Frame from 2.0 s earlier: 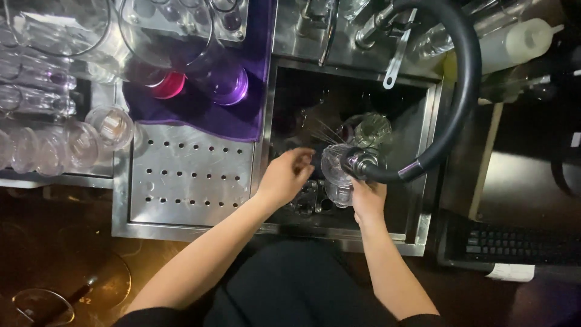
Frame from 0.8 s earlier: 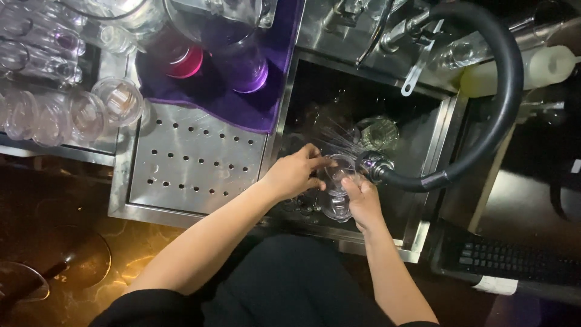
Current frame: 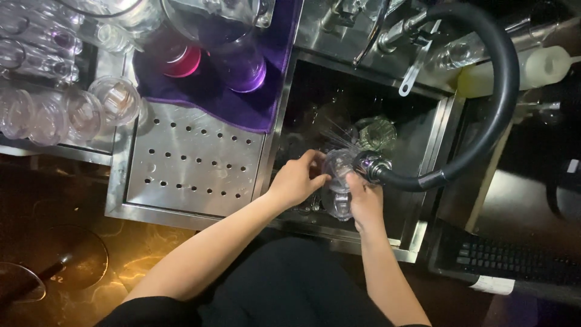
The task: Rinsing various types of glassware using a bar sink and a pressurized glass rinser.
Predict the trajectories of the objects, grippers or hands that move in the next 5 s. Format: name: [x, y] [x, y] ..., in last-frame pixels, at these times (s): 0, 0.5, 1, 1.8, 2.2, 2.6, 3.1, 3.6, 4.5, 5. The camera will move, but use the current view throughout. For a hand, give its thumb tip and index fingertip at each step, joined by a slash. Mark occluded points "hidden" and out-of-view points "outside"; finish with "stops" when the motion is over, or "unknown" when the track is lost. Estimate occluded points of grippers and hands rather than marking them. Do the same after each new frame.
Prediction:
clear round plastic dish: [338, 169] [327, 187] [305, 176] [284, 174] [292, 186] [291, 187] [281, 192] [275, 192] [280, 215] [233, 202]
clear round plastic dish: [340, 202] [352, 190] [351, 196] [332, 199] [329, 201] [328, 201] [321, 203] [319, 205] [337, 209] [296, 202]
left hand: [329, 178]/[323, 159] [317, 189]/[328, 191] [299, 183]/[300, 182] [295, 187]/[281, 176] [308, 201]/[302, 184] [309, 201]/[303, 186] [296, 204]/[295, 184] [294, 205]/[289, 183] [283, 233]/[285, 210] [228, 203]/[237, 195]
right hand: [344, 172]/[344, 171] [341, 197]/[332, 193] [359, 194]/[363, 189] [337, 194]/[337, 181] [333, 195]/[332, 182] [334, 195]/[333, 180] [328, 200]/[330, 185] [323, 201]/[326, 186] [338, 212]/[350, 209] [295, 205]/[301, 189]

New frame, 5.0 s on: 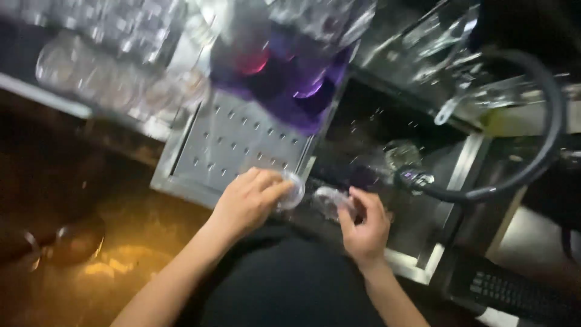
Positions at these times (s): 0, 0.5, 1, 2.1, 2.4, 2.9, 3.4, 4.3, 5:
clear round plastic dish: [287, 190] [167, 159] outside outside stops
clear round plastic dish: [334, 203] [240, 173] [72, 71] [41, 56] stops
faucet with black flexible hose: [556, 114] [556, 114] [556, 114] [556, 114] [556, 114] [556, 114] [556, 114] [556, 114] [535, 113]
left hand: [278, 191]/[289, 185] [168, 190]/[159, 158] outside [110, 120]/[107, 108] [233, 165]/[243, 159] [328, 197]/[339, 188] [344, 191]/[350, 180] [340, 184]/[347, 167] [340, 199]/[344, 183]
right hand: [340, 203]/[351, 188] [239, 178]/[239, 154] [48, 66]/[54, 48] [172, 137]/[179, 117] [275, 181]/[282, 169] [402, 217]/[407, 208] [426, 173]/[432, 163] [488, 79]/[495, 63] [443, 194]/[443, 176]

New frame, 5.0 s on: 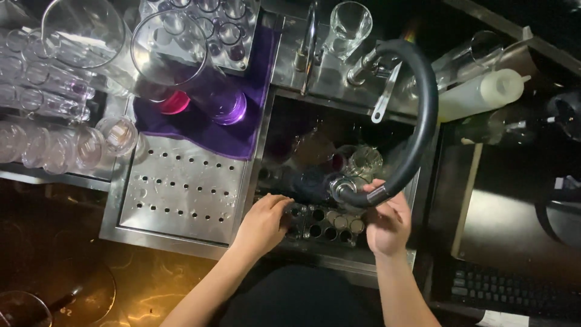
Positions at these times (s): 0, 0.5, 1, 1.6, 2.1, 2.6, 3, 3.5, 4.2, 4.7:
faucet with black flexible hose: [428, 100] [492, 112] [469, 95] stops
tall clear flared glass with spout: [200, 80] [200, 80] [200, 80] [200, 80] [200, 80] [200, 80] [216, 75] [307, 181] [333, 247] [351, 250]
left hand: [288, 219]/[289, 202] [289, 222]/[293, 207] [283, 224]/[290, 204] [288, 220]/[293, 203] [280, 223]/[285, 192] [271, 222]/[274, 193] [219, 227]/[213, 207] [192, 211]/[195, 191] [211, 197]/[219, 181] [256, 217]/[260, 209]
right hand: [376, 198]/[377, 178] [515, 184]/[462, 165] [455, 217]/[477, 218] [345, 220]/[342, 220] [338, 221]/[336, 223] [296, 201]/[293, 192] [195, 115]/[223, 54] [279, 197]/[315, 150] [313, 255]/[341, 220] [323, 251]/[344, 212]

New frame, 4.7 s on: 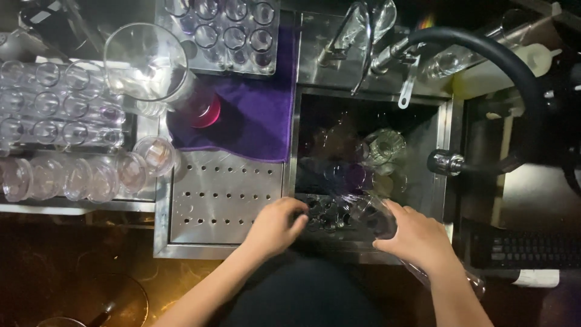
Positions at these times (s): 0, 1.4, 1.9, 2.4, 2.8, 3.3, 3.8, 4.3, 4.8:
tall clear flared glass with spout: [399, 236] [440, 238] [443, 244] [410, 262] [362, 272] [278, 275] [278, 245] [240, 201] [234, 198]
clear round plastic lid: hidden hidden [325, 185] [310, 210] [245, 221] [152, 146] [142, 140] stops
left hand: [305, 218]/[305, 209] [310, 184]/[309, 188] [322, 192]/[321, 185] [297, 240]/[310, 219] [235, 243]/[244, 234] [146, 166]/[149, 163] [188, 203]/[179, 186] [211, 213]/[205, 194] [251, 233]/[252, 225]
right hand: [376, 242]/[387, 201] [406, 258]/[448, 210] [405, 262]/[452, 212] [378, 286]/[414, 228] [342, 296]/[362, 234] [274, 293]/[273, 238] [251, 261]/[274, 213] [245, 221]/[255, 167] [315, 155]/[315, 141]

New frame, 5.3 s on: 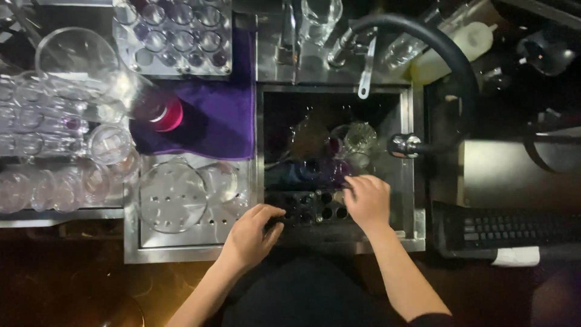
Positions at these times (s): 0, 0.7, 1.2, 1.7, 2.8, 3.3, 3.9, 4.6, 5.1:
tall clear flared glass: [348, 172] [377, 193] [317, 227] [301, 215] [192, 306] [112, 247] [100, 223] stops
tall clear flared glass: [298, 174] [298, 174] [298, 174] [298, 174] [298, 174] [303, 172] [308, 171] [321, 207] [295, 203]
left hand: [280, 226]/[282, 214] [291, 224]/[290, 212] [237, 224]/[271, 212] [243, 223]/[251, 220] [225, 279]/[199, 237] [188, 225]/[142, 208] [190, 239]/[165, 236] [272, 220]/[272, 199] [262, 236]/[245, 208]
right hand: [348, 188]/[348, 177] [381, 209]/[382, 220] [376, 228]/[375, 226] [344, 205]/[347, 205] outside [268, 232]/[257, 224] [314, 184]/[320, 188] [374, 192]/[373, 193] [339, 188]/[338, 194]

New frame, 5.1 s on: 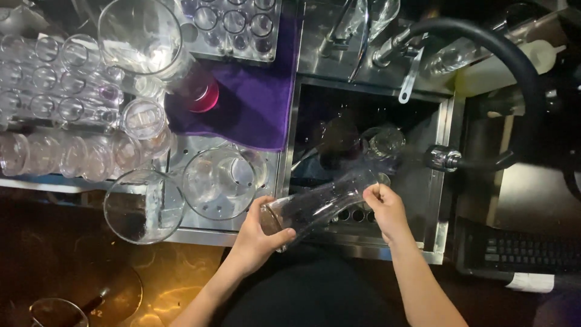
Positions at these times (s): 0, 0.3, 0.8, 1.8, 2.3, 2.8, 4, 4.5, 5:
tall clear flared glass: [152, 203] [152, 203] [152, 203] [152, 203] [152, 203] [152, 203] [152, 203] [146, 199] [128, 212]
tall clear flared glass: [322, 202] [323, 211] [359, 167] [235, 95] stops
tall clear glass with red liquid: [168, 62] [168, 62] [168, 62] [171, 64] outside hidden [321, 220] [425, 183] [100, 19]
left hand: [293, 232]/[275, 202] [302, 255]/[281, 205] [282, 236]/[278, 205] [268, 230]/[269, 210] [260, 226]/[261, 209] [327, 191]/[341, 191] [263, 215]/[272, 210] [201, 214]/[165, 194] [213, 201]/[162, 175]
right hand: [366, 193]/[365, 198] [362, 198]/[359, 196] [367, 181]/[379, 198] [176, 82]/[180, 79] outside/[216, 4] unknown

